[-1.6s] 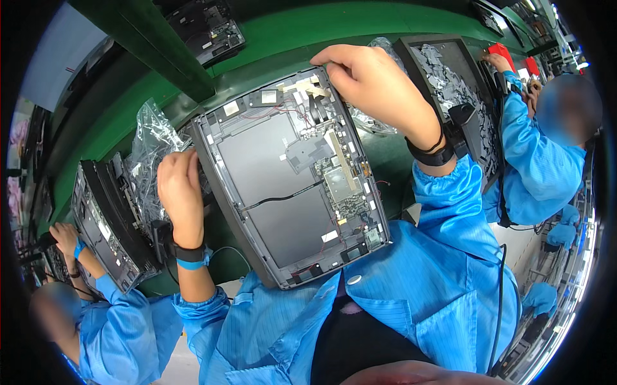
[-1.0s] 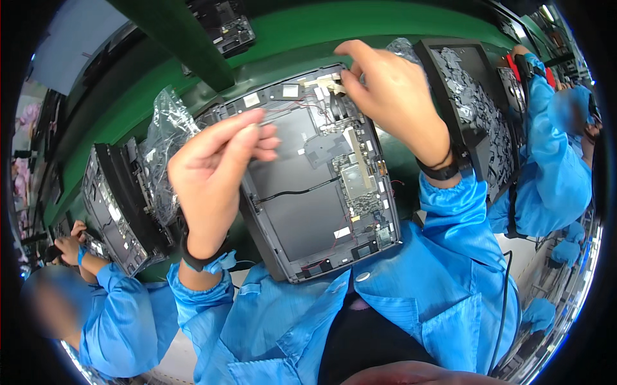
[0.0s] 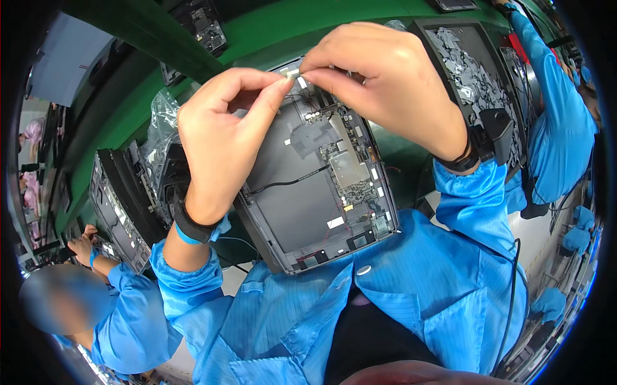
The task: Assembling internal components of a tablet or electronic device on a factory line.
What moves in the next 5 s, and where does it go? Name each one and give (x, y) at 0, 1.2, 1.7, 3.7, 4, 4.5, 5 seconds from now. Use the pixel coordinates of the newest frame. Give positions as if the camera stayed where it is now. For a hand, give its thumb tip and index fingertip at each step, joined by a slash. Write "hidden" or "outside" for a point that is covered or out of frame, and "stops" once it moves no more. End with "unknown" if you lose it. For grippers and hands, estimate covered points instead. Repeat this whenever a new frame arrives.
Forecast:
open tablet chassis: (307, 168) (307, 168) (307, 168) (307, 168) (307, 168) (294, 167) (308, 46)
gray plastic cover plate: (313, 138) (313, 138) (313, 138) (320, 75) (324, 75) (324, 75) hidden
small dark button strip: (295, 74) (304, 55) hidden hidden hidden hidden hidden
left hand: (282, 84)/(275, 81) (297, 61)/(293, 59) (300, 96)/(300, 74) (290, 72)/(293, 57) (256, 135)/(244, 109) (239, 200)/(207, 167) (218, 105)/(213, 72)
right hand: (314, 75)/(320, 66) (323, 57)/(324, 48) (331, 57)/(329, 47) (324, 106)/(323, 87) (369, 103)/(362, 66) (356, 179)/(355, 125) (363, 29)/(349, 4)

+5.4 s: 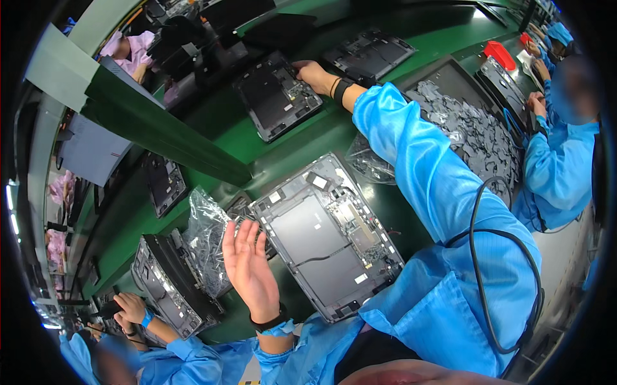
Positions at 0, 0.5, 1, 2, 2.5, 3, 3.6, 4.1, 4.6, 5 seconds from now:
open tablet chassis: (278, 94) (243, 144) stops
open tablet chassis: (371, 56) (366, 59) (358, 55) (314, 243) (323, 247) stops
left hand: (244, 245)/(232, 221) (236, 259)/(229, 239) (280, 182)/(287, 158) (254, 254)/(259, 240) (313, 201)/(311, 175) (330, 252)/(335, 226) (252, 241)/(251, 234) (248, 235)/(246, 226) (242, 231)/(240, 226) (233, 239)/(232, 221)
right hand: (294, 76)/(288, 67) (390, 41)/(399, 42) (392, 35)/(389, 38) (360, 170)/(360, 165) (367, 168)/(366, 163) (366, 171)/(365, 166) (365, 153)/(362, 151) (335, 159)/(331, 152) (333, 158)/(325, 145) (342, 140)/(334, 128)

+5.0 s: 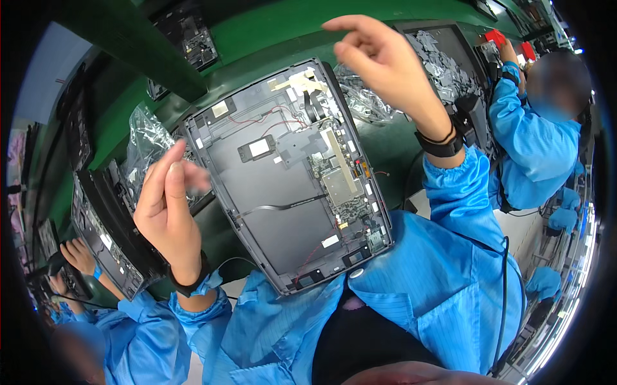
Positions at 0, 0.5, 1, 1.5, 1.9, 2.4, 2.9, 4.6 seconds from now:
gray plastic cover plate: (297, 146) (297, 146) (297, 146) (297, 146) (297, 146) (297, 146) (297, 146) (298, 89)
small dark button strip: hidden (235, 120) (256, 112) (268, 47) (288, 67) (289, 68) hidden hidden
left hand: (176, 166)/(177, 141) (213, 96)/(224, 55) (249, 114)/(243, 85) (247, 54)/(249, 40) (275, 74)/(276, 67) (277, 76)/(274, 72) (284, 75)/(270, 78) (256, 95)/(266, 70)
right hand: (337, 50)/(329, 36) (245, 136)/(245, 119) (268, 123)/(263, 122) (310, 28)/(302, 35) (315, 68)/(311, 63) (309, 63)/(306, 57) (307, 69)/(308, 61) (324, 112)/(316, 98)

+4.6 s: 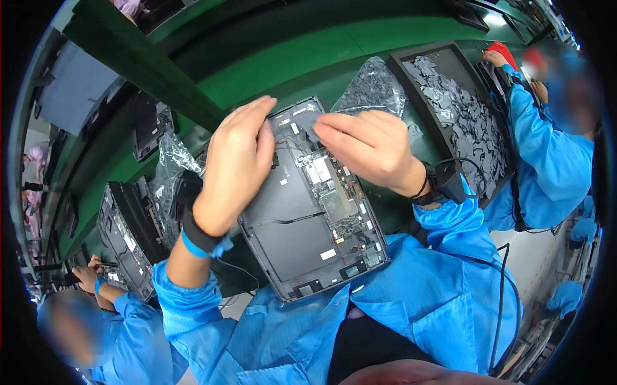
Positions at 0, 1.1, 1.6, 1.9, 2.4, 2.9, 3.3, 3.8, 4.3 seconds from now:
gray plastic cover plate: (308, 123) (308, 138) (314, 159) stops
small dark button strip: hidden hidden (293, 107) (295, 108) (298, 106) (293, 110) (298, 115) (301, 118) (294, 107)
left hand: (271, 129)/(278, 106) (291, 108)/(295, 99) (276, 115)/(276, 107) (282, 116)/(282, 106) (284, 115)/(283, 107) (281, 114)/(278, 105) (294, 122)/(295, 122) (291, 128)/(294, 118) (279, 111)/(281, 104)
right hand: (332, 143)/(322, 131) (334, 156)/(324, 147) (312, 109)/(315, 103) (321, 110)/(320, 105) (320, 114)/(321, 109) (316, 120)/(314, 114) (321, 122)/(319, 113) (315, 116)/(314, 108) (318, 109)/(315, 103)

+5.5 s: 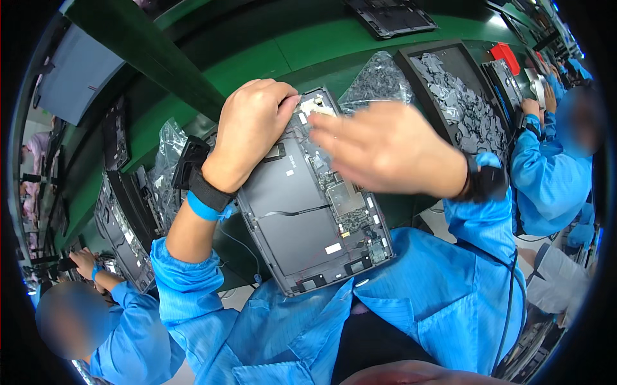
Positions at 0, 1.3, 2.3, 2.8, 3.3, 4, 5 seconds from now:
open tablet chassis: (308, 194) (308, 194) (297, 180) (284, 35) (253, 45) stops
open tablet chassis: (390, 15) (390, 15) (390, 15) (390, 15) (352, 15) (435, 46) (303, 198)
gray plastic cover plate: (314, 140) (316, 106) (312, 82) hidden hidden hidden hidden
left hand: (293, 101)/(288, 99) (290, 102)/(289, 99) (245, 233)/(238, 203) (239, 203)/(224, 167) (217, 208)/(200, 182) (280, 63)/(286, 67) (226, 189)/(214, 178)
right hand: (341, 149)/(329, 132) (339, 134)/(324, 107) (375, 195)/(362, 149) (311, 18)/(303, 16) (361, 4)/(369, 5) (417, 20)/(406, 20) (359, 124)/(359, 118)

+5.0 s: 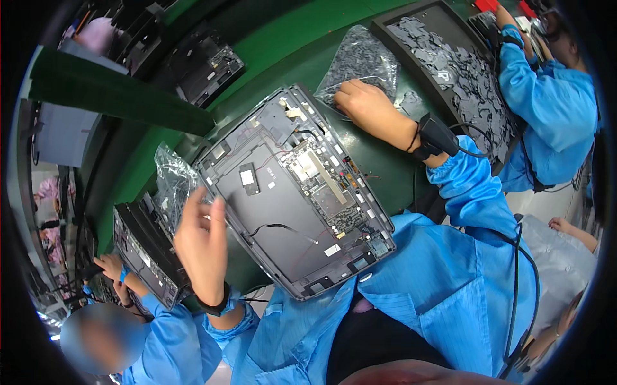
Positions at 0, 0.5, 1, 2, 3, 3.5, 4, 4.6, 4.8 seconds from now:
small dark button strip: hidden hidden hidden hidden (199, 183) (250, 127) (260, 107) stops
left hand: (217, 204)/(205, 194) (269, 146)/(265, 111) (191, 219)/(181, 200) (215, 183)/(211, 180) (197, 190)/(177, 178) (244, 140)/(239, 112) (252, 116)/(250, 111) (259, 115)/(249, 120) (261, 114)/(247, 126)
right hand: (342, 107)/(341, 101) (333, 81)/(325, 71) (285, 95)/(286, 87) (289, 90)/(283, 77) (240, 162)/(229, 153) (268, 125)/(263, 116) (279, 102)/(279, 99) (284, 101)/(283, 95) (284, 104)/(283, 96)

